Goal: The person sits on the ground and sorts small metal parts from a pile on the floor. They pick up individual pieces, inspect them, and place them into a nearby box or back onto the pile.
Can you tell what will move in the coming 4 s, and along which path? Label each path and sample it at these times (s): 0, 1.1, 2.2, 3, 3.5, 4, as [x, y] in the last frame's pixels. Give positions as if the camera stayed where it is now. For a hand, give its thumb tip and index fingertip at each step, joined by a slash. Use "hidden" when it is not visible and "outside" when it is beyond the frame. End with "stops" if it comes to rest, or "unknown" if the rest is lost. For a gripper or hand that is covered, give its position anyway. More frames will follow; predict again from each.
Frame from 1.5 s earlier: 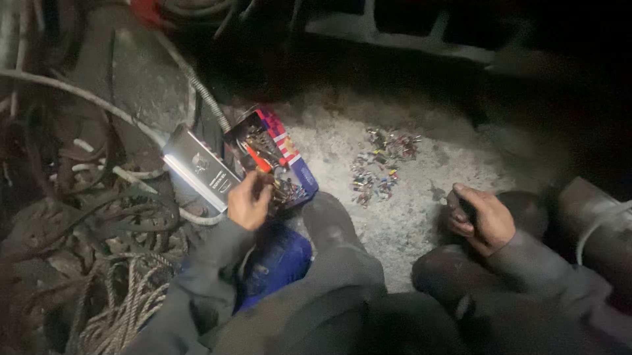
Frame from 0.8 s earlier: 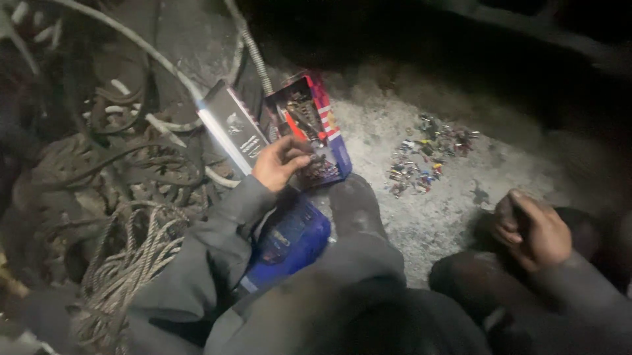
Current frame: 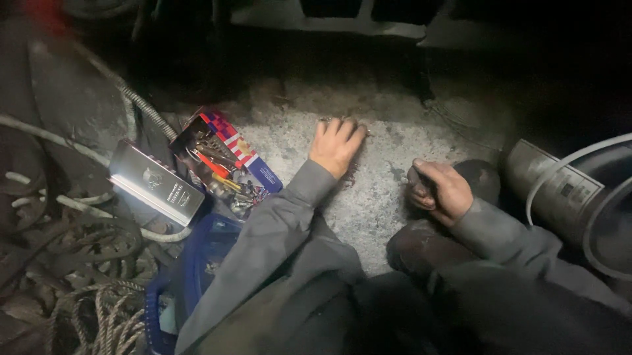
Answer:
handful of red and blue wire terminals: hidden [320, 166] hidden [330, 186] stops
left hand: [359, 135]/[362, 128] [322, 142]/[320, 154] [361, 184]/[361, 192] [302, 157]/[354, 149] [307, 162]/[347, 148] [308, 163]/[344, 149]
right hand: [418, 160]/[416, 181] [408, 156]/[412, 171] [373, 173]/[370, 181] [381, 184]/[380, 180] [360, 196]/[360, 182] [362, 185]/[361, 173]

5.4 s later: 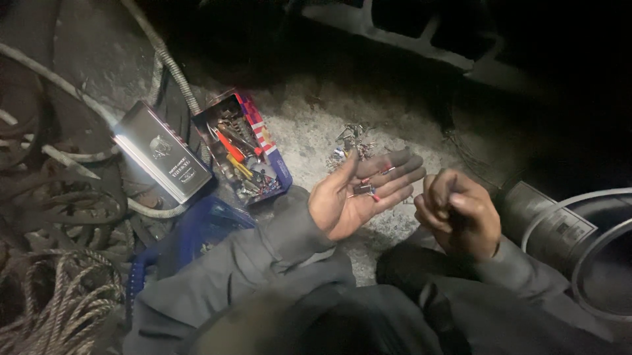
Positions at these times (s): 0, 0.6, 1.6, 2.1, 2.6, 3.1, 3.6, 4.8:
left hand: [348, 147]/[402, 153] [336, 140]/[398, 144] [371, 167]/[396, 159] [356, 157]/[408, 159] [363, 154]/[412, 150] [379, 182]/[410, 149] [358, 149]/[410, 147] [370, 162]/[402, 144]
right hand: [456, 199]/[441, 206] [381, 207]/[373, 195] [470, 175]/[464, 205] [474, 182]/[463, 213] [459, 181]/[443, 180] [461, 172]/[436, 194] [459, 172]/[435, 192] [396, 216]/[386, 200]

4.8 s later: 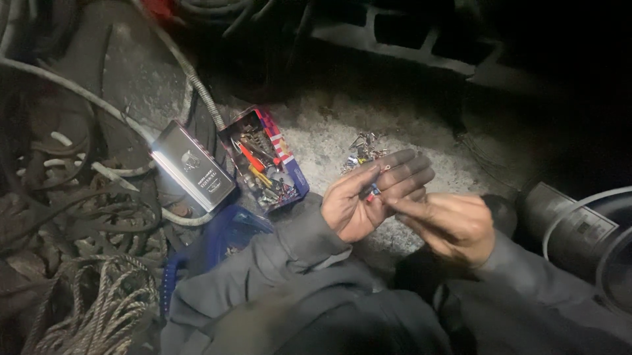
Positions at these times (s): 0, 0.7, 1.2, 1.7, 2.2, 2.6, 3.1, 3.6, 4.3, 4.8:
left hand: [375, 165]/[407, 147] [363, 158]/[417, 156] [354, 161]/[414, 156] [357, 156]/[409, 157] [357, 156]/[408, 154] [349, 155]/[401, 159] [360, 157]/[401, 165] [279, 168]/[288, 183] [227, 165]/[231, 155] [362, 202]/[360, 176]
right hand: [400, 217]/[389, 201] [399, 205]/[389, 193] [389, 201]/[388, 187] [407, 196]/[407, 188] [395, 197]/[397, 187] [425, 175]/[413, 184] [391, 202]/[395, 185] [466, 185]/[456, 180] [454, 181]/[442, 195] [465, 177]/[465, 205]

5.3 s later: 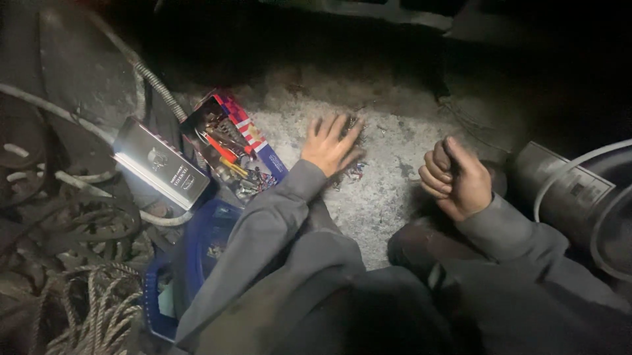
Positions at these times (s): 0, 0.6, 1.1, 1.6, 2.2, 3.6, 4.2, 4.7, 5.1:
handful of yellow, blue and metal terminals: hidden hidden [314, 155] [312, 174] [293, 198] [211, 220] [186, 216] [208, 215] [228, 216]
left hand: [363, 148]/[364, 119] [334, 132]/[328, 129] [306, 122]/[320, 140] [301, 142]/[334, 147] [287, 170]/[326, 162] [186, 186]/[228, 173] [155, 183]/[197, 165] [181, 181]/[223, 164] [204, 180]/[238, 165]
right hand: [457, 138]/[453, 170] [454, 138]/[454, 171] [445, 137]/[439, 167] [449, 155]/[428, 162] [409, 171]/[401, 170] [266, 181]/[260, 179] [261, 180]/[269, 184] [263, 181]/[265, 167] [249, 195]/[230, 190]

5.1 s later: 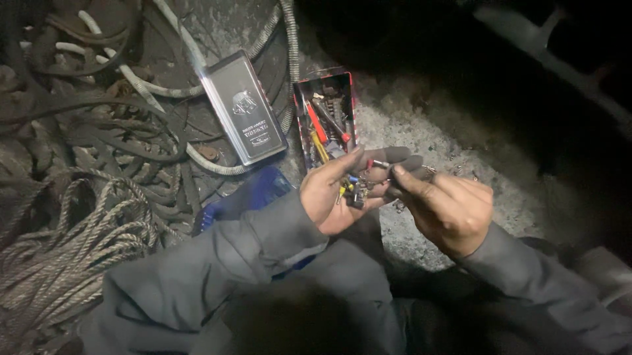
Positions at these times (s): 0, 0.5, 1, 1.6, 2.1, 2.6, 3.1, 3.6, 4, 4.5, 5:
handful of yellow, blue and metal terminals: [354, 189] [351, 187] [356, 189] [354, 193] [362, 195] [365, 196] [374, 200] [410, 216] [412, 224] stops
left hand: [355, 144]/[393, 150] [355, 140]/[396, 145] [358, 149]/[384, 152] [359, 155]/[402, 157] [364, 155]/[394, 160] [367, 151]/[412, 152] [383, 161]/[430, 172] [420, 176]/[465, 189] [425, 180]/[474, 194] [422, 183]/[457, 203] [427, 186]/[466, 199]
right hand: [402, 187]/[393, 172] [455, 173]/[443, 194] [397, 189]/[390, 178] [422, 197]/[413, 189] [395, 202]/[393, 184] [396, 205]/[383, 196] [537, 247]/[546, 222] [603, 331]/[596, 283] [459, 232]/[457, 217] unknown

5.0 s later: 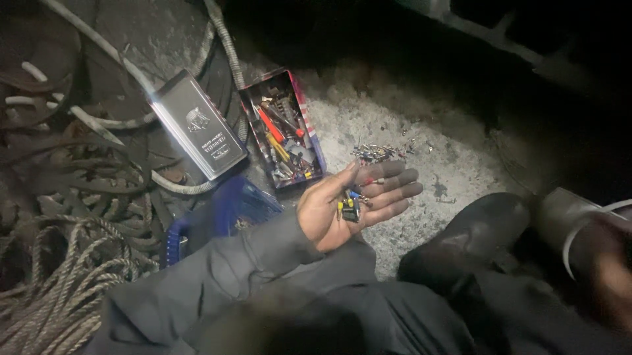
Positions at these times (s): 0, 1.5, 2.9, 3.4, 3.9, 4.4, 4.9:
handful of yellow, blue and metal terminals: [351, 204] [262, 173] [275, 183] [272, 178] [268, 177] stops
left hand: [353, 164]/[395, 167] [262, 148]/[268, 153] [255, 142]/[305, 148] [274, 173]/[293, 150] [263, 174]/[286, 151] [261, 170]/[281, 150] [267, 167]/[279, 154]
right hand: [569, 253]/[569, 210] [430, 202]/[426, 194] [419, 205]/[414, 198] [420, 205]/[415, 199] [423, 205]/[416, 202] stops

